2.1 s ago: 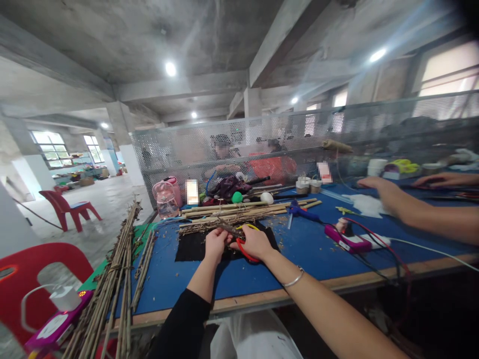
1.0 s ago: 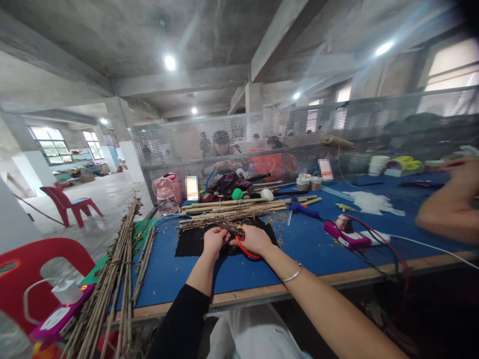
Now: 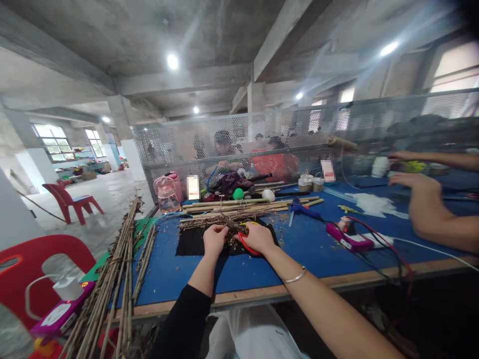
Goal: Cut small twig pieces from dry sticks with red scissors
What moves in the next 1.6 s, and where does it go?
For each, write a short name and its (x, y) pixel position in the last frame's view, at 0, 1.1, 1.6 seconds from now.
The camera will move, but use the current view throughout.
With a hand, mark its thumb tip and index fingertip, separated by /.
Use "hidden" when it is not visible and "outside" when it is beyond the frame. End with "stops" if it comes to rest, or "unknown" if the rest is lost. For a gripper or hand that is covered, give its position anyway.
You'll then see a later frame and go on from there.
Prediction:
red-handled scissors: (241, 233) (242, 224) (242, 224)
left hand: (228, 228)/(226, 229) (235, 235)/(233, 234) (236, 235)/(235, 235)

